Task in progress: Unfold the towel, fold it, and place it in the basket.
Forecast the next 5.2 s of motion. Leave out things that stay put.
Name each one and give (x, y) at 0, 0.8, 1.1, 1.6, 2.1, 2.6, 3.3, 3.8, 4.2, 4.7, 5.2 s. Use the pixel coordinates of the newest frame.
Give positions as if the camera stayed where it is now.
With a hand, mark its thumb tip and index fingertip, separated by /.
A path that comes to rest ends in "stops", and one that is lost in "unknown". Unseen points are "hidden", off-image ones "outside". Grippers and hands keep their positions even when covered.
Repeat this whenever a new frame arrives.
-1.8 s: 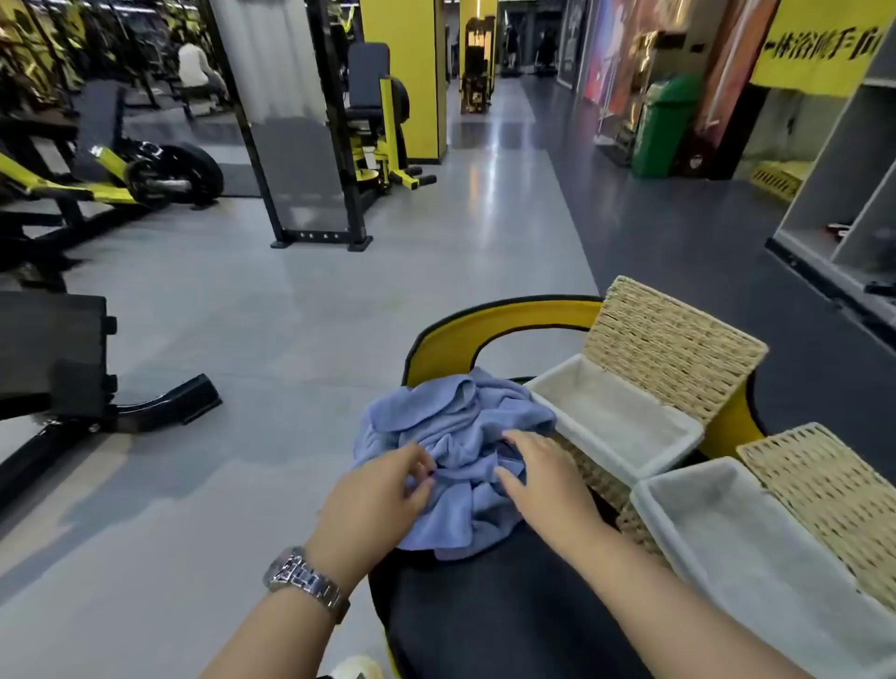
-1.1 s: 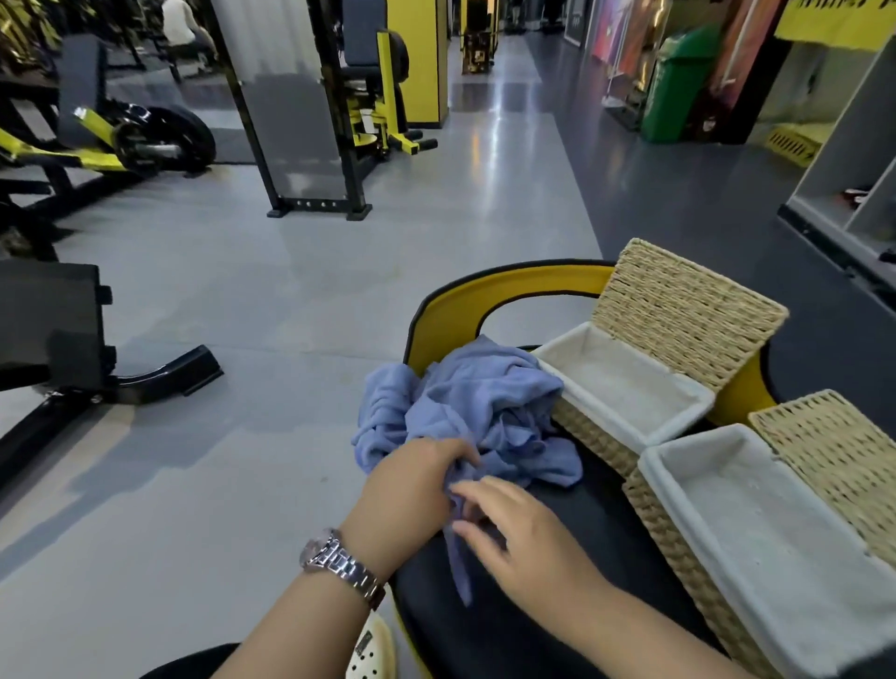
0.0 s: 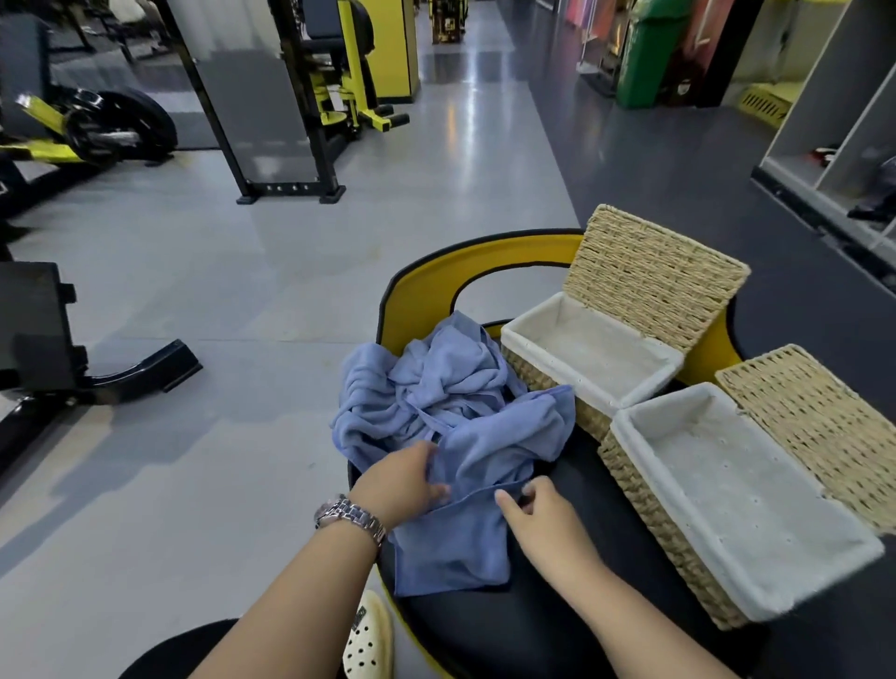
blue towel: (473, 490) (497, 510) (581, 487) (835, 423) (800, 393) (755, 439) (740, 467) outside outside (520, 508) (525, 577)
left hand: (447, 485)/(435, 449) (457, 442)/(470, 445) (431, 331)/(499, 324) outside outside (376, 98)/(400, 86) (432, 266)/(440, 203) (357, 479)/(331, 516) (352, 561)/(327, 574) (416, 404)/(406, 405) (389, 602)/(408, 591)
right hand: (499, 487)/(517, 494) (567, 472)/(557, 487) (782, 393)/(699, 356) outside outside outside outside outside outside (633, 417)/(635, 421) (689, 594)/(662, 599)

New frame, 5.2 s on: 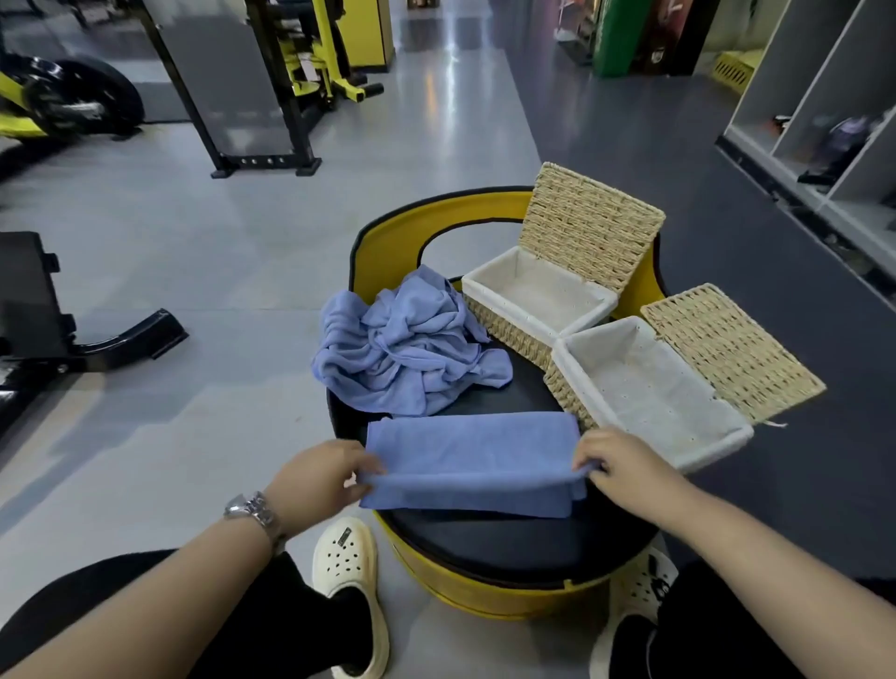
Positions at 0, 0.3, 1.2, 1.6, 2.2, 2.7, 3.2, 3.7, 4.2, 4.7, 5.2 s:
blue towel: (473, 465) (476, 472) (461, 493) (437, 476) (467, 494) (473, 506) (472, 500) (487, 511) (480, 483) (486, 485) (620, 382)
left hand: (364, 488)/(379, 480) (350, 516)/(394, 492) (387, 490)/(367, 492) (346, 445)/(328, 453) (469, 570)/(479, 542) (433, 490)/(414, 462) (416, 517)/(431, 492) (465, 528)/(464, 505) (450, 506)/(447, 462) (453, 510)/(456, 470) (592, 388)/(588, 362)
right hand: (602, 471)/(581, 475) (597, 508)/(571, 511) (394, 448)/(381, 436) (388, 395)/(363, 395) (550, 478)/(523, 492) (470, 433)/(439, 415) (517, 451)/(492, 442) (527, 489)/(518, 493) (514, 482)/(500, 448) (527, 491)/(509, 458) (671, 375)/(647, 358)

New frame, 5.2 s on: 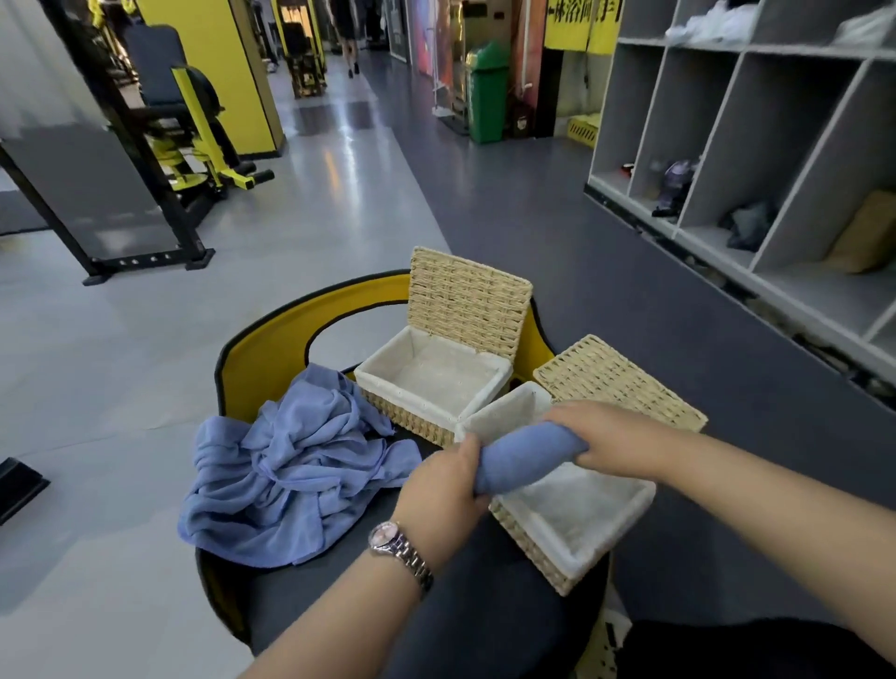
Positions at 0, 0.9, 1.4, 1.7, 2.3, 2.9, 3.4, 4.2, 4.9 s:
blue towel: (526, 456) (518, 440) (514, 445) (529, 434) stops
blue towel: hidden hidden hidden (303, 421) (285, 437) (340, 459) (385, 638) outside (428, 628)
left hand: (490, 486)/(482, 456) (485, 441)/(484, 432) (488, 439)/(480, 439) (366, 461)/(363, 462) (268, 476)/(258, 455) (283, 464)/(275, 488) (341, 593)/(326, 597) (349, 649)/(344, 634) (383, 621)/(362, 627)
right hand: (565, 451)/(539, 437) (556, 422)/(540, 421) (543, 411)/(529, 414) (430, 424)/(431, 437) (334, 436)/(343, 442) (416, 414)/(414, 412) (485, 475)/(463, 474) (503, 543)/(468, 545) (473, 554)/(470, 543)

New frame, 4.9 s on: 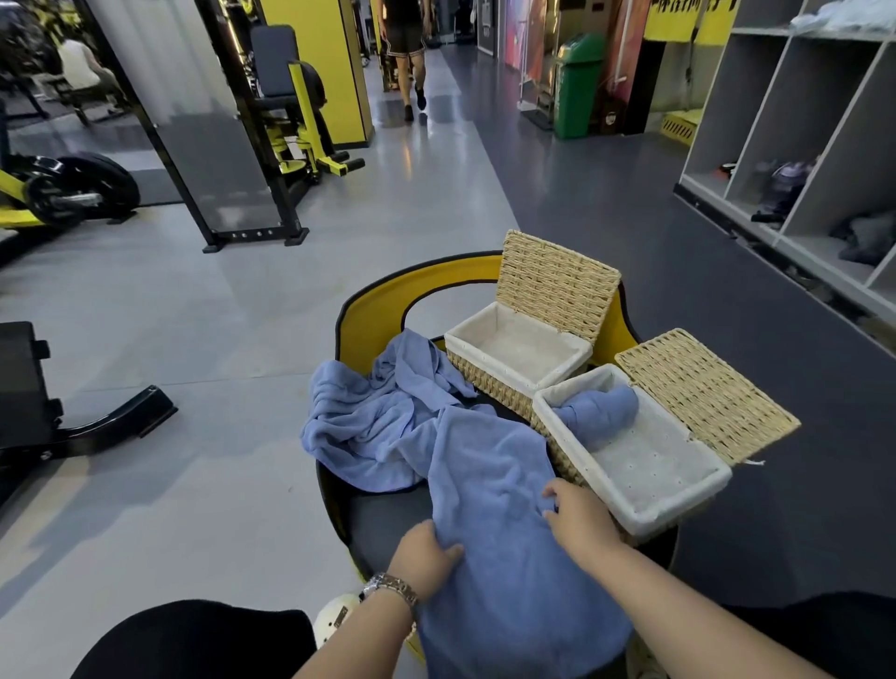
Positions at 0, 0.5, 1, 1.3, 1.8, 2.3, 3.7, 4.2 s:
blue towel: (507, 553) (468, 427) (473, 397) (486, 423) (476, 384) (493, 404) (481, 583) (446, 497)
left hand: (464, 544)/(446, 546) (375, 375)/(382, 349) (341, 316)/(354, 265) (299, 271)/(312, 243) (281, 248)/(273, 205) (288, 275)/(288, 247) (239, 443)/(217, 454) (344, 415)/(329, 417)
right hand: (548, 505)/(545, 496) (586, 362)/(583, 345) (642, 265)/(632, 230) (664, 263)/(660, 218) (701, 211)/(698, 184) (695, 234)/(701, 208) (695, 398)/(689, 404) (538, 396)/(542, 399)

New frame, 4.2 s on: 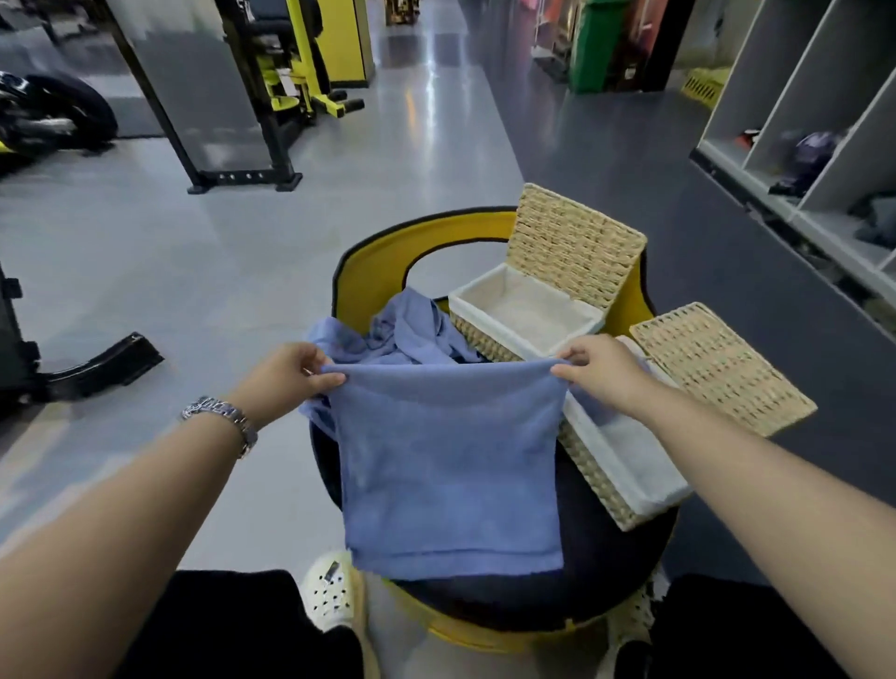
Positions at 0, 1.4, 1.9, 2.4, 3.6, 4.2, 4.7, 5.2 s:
blue towel: (451, 469) (433, 493) (431, 490) (517, 446) (496, 482) (484, 470) (501, 482) (501, 493)
left hand: (343, 378)/(326, 378) (360, 514)/(347, 507) (377, 505)/(363, 511) (519, 471)/(515, 471) (460, 465)/(433, 459) (453, 451)/(448, 434) (483, 525)/(471, 493) (477, 527)/(479, 464)
right hand: (552, 368)/(556, 371) (456, 438)/(443, 439) (404, 445)/(379, 446) (534, 401)/(533, 416) (509, 445)/(484, 417) (521, 457)/(518, 433) (543, 471)/(533, 483) (536, 495)/(516, 457)

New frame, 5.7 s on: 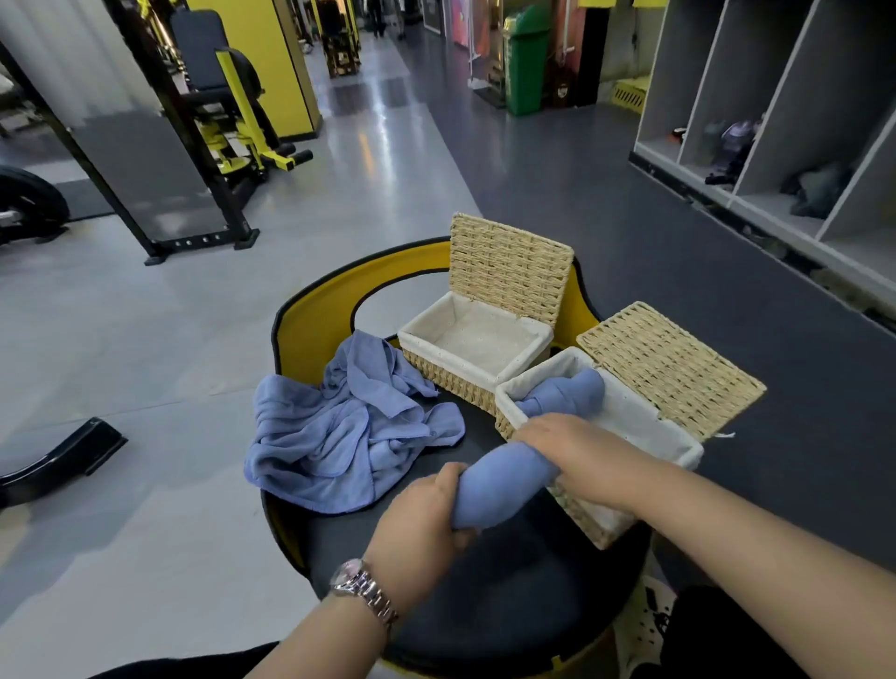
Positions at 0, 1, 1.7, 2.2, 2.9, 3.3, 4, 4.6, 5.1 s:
blue towel: (501, 484) (604, 437) stops
blue towel: hidden hidden (364, 378) (351, 388) (383, 471) (388, 455) (432, 465) (410, 408) (396, 451)
left hand: (479, 522)/(477, 466) (575, 442)/(568, 424) (456, 417)/(463, 411) (327, 463)/(335, 454) (368, 467)/(344, 449) (364, 427)/(355, 426) (356, 398)/(364, 396) (235, 314)/(285, 320) (190, 339)/(205, 311)
right hand: (545, 466)/(538, 445) (633, 417)/(600, 406) (525, 401)/(523, 405) (388, 407)/(394, 399) (405, 492)/(412, 492) (407, 411)/(418, 418) (479, 395)/(464, 355) (559, 295)/(546, 270) (553, 290)/(541, 265)

